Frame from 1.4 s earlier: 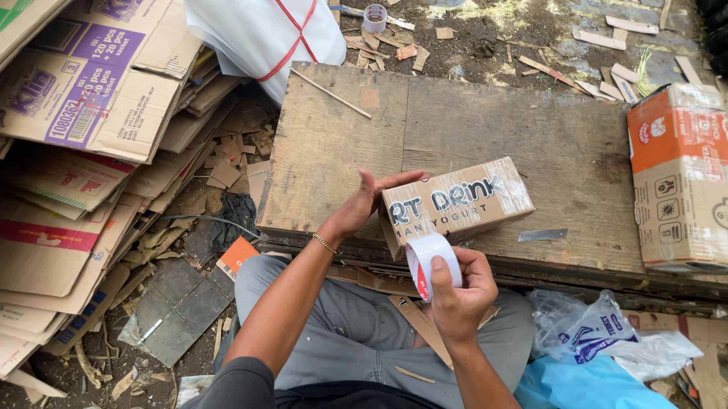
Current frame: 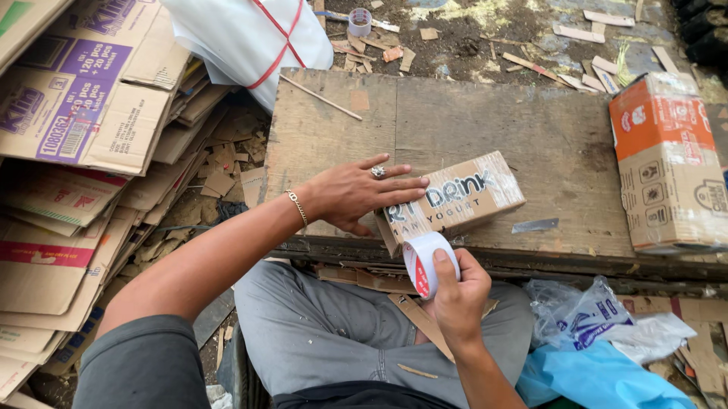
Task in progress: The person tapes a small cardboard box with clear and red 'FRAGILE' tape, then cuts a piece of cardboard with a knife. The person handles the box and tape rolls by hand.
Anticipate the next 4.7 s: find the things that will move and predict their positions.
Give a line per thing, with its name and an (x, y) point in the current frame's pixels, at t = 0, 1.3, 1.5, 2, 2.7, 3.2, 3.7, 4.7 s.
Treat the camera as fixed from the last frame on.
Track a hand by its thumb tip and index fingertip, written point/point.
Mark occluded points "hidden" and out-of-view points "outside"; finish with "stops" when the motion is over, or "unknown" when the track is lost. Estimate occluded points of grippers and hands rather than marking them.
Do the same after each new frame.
small yogurt-drink cardboard box: (450, 200) (455, 200) (455, 201) (460, 203) (471, 197) (469, 199) (446, 193) (431, 189)
clear tape roll with white and red core: (430, 264) (429, 266) (428, 266) (427, 267) (428, 267) (446, 259) (431, 231) (440, 250)
left hand: (360, 240)/(423, 193) (384, 256)/(431, 195) (381, 256)/(430, 194) (374, 261)/(436, 239) (474, 201)/(433, 150) (468, 231)/(470, 148) (428, 198)/(421, 153) (396, 241)/(459, 224)
right hand: (441, 256)/(434, 269) (439, 258)/(433, 276) (439, 262)/(433, 274) (436, 259)/(432, 274) (437, 261)/(430, 273) (452, 246)/(450, 262) (422, 209)/(428, 216) (436, 239)/(450, 244)

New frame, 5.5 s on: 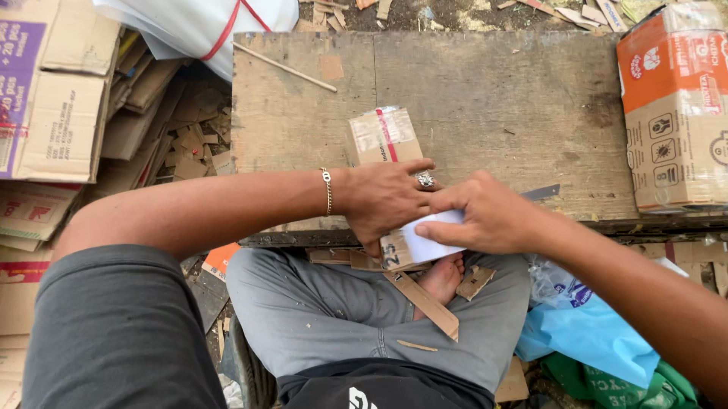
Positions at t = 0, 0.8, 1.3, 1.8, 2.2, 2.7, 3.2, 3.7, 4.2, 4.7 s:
small yogurt-drink cardboard box: (398, 184) (401, 191) (403, 190) (394, 193) (384, 190) (373, 180) (375, 178) stops
clear tape roll with white and red core: (436, 235) (480, 227) (485, 222) (466, 225) (447, 241) (400, 250) (411, 243) stops
left hand: (373, 260)/(454, 215) (391, 278)/(460, 192) (445, 182)/(415, 176) (436, 196)/(410, 185) (421, 206)/(403, 194) (349, 187)/(350, 172) (373, 207)/(354, 195) (374, 207)/(365, 152) (374, 207)/(366, 149) (370, 202)/(363, 153)
right hand: (425, 237)/(422, 225) (464, 223)/(479, 218) (469, 223)/(490, 214) (449, 222)/(471, 217) (436, 232)/(453, 239) (390, 238)/(402, 248) (398, 231)/(407, 236) (400, 231)/(412, 233) (400, 227)/(412, 233) (403, 222)/(410, 236)

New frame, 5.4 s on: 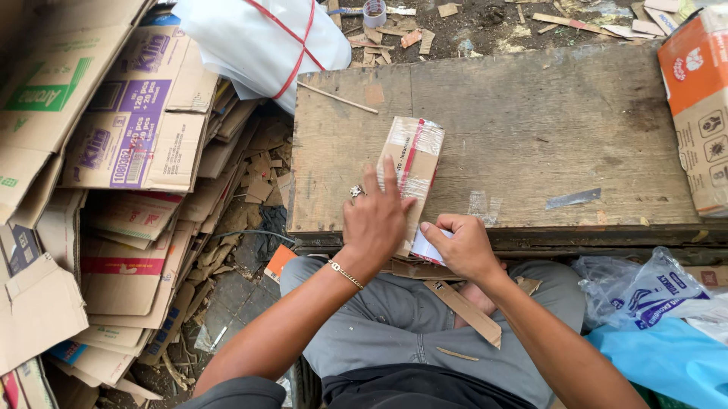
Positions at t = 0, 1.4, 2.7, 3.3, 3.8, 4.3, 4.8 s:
small yogurt-drink cardboard box: (403, 184) (406, 187) (418, 188) (426, 182) stops
clear tape roll with white and red core: (431, 244) (422, 245) (430, 228) (435, 225) (441, 229) (416, 221) (418, 225)
left hand: (408, 200)/(384, 160) (431, 222)/(369, 158) (378, 176)/(399, 168) (430, 183)/(390, 145) (430, 183)/(391, 152) (400, 171)/(407, 158) (387, 194)/(401, 189)
right hand: (422, 225)/(432, 240) (424, 223)/(428, 236) (426, 221)/(432, 212) (431, 215)/(434, 214) (437, 226)/(447, 218) (402, 208)/(406, 208) (407, 206)/(412, 206)

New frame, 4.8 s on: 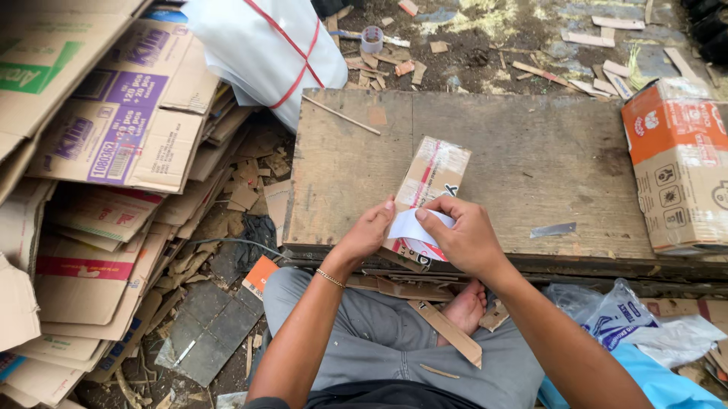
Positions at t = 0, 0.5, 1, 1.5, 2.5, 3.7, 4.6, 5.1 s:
small yogurt-drink cardboard box: (425, 201) (417, 201) (417, 201) (415, 204) (429, 196) (442, 201) stops
clear tape roll with white and red core: (427, 234) (421, 230) (417, 235) (436, 235) (432, 268) (405, 279) (404, 274) (415, 280)
flat metal knife blade: (553, 231) (553, 231) (553, 231) (553, 231) (553, 231) (552, 222) (494, 224) (437, 250)
left hand: (389, 204)/(400, 201) (357, 218)/(357, 212) (381, 240)/(404, 239) (402, 238)/(407, 232) (418, 258)/(398, 243) (407, 259)/(416, 246) (398, 250)/(405, 248) (408, 256)/(417, 259)
right hand: (419, 215)/(420, 216) (427, 211)/(429, 221) (424, 218)/(423, 216) (444, 195)/(414, 163) (446, 235)/(445, 181) (572, 233)/(574, 215) (522, 239)/(517, 226) (455, 254)/(439, 245)

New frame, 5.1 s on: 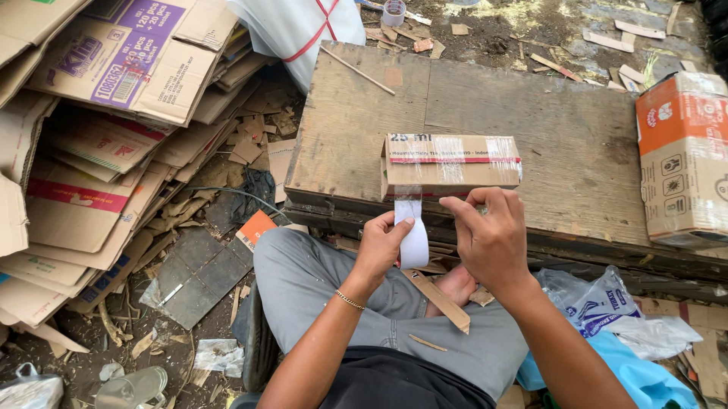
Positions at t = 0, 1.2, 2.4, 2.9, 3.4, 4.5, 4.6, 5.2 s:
small yogurt-drink cardboard box: (452, 165) (452, 165) (452, 165) (456, 160) (456, 160) (389, 165) (392, 171) (390, 171)
clear tape roll with white and red core: (413, 242) (406, 245) (420, 299) (384, 283) (511, 231) (535, 331) (531, 332) (477, 318)
flat metal knife blade: (444, 202) (567, 209) stops
left hand: (410, 218)/(417, 223) (407, 217)/(414, 225) (419, 279)/(424, 281) (374, 265)/(383, 269) (467, 236)/(462, 199) (355, 203)/(369, 140) (353, 204)/(368, 143) (352, 203)/(361, 144)
right hand: (459, 213)/(445, 201) (582, 196)/(592, 183) (395, 193)/(413, 132) (443, 212)/(468, 182) (504, 254)/(513, 250) (519, 355)/(528, 340) (517, 355)/(526, 341) (474, 346)/(481, 341)

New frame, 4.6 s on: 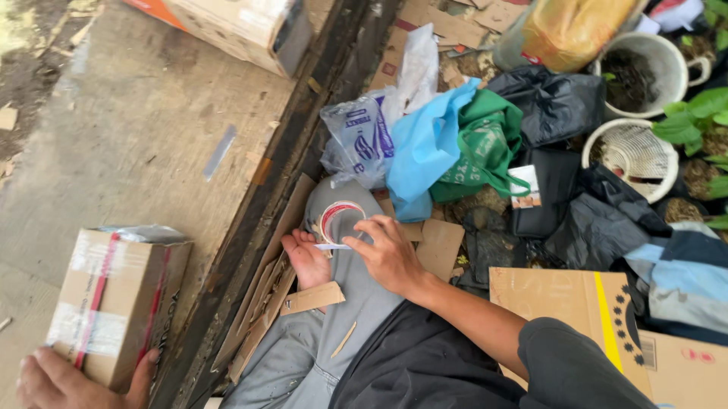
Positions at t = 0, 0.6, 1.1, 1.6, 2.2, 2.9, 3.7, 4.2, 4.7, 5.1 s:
small yogurt-drink cardboard box: (117, 309) (116, 312) (116, 317) (125, 315) (109, 300) (60, 325) stops
clear tape roll with white and red core: (342, 225) (312, 275) (321, 222) stops
red FRAGILE tape roll: hidden hidden outside outside outside (223, 339) (168, 362) (171, 377) (166, 392) (169, 390)
left hand: (147, 364)/(40, 359) (142, 368)/(43, 365) (147, 371)/(42, 371) (158, 364)/(50, 362) (152, 344)/(40, 344) (240, 394)/(129, 363) (231, 371)/(152, 351) (201, 399)/(154, 390) (226, 395)/(146, 404) (223, 392)/outside
right hand: (358, 249)/(345, 239) (336, 291)/(332, 283) (355, 125)/(350, 122) outside (330, 34)/(329, 11) (261, 269)/(227, 278) (248, 320)/(232, 315) (254, 318)/(229, 330) (258, 318)/(234, 336) (261, 328)/(238, 338)

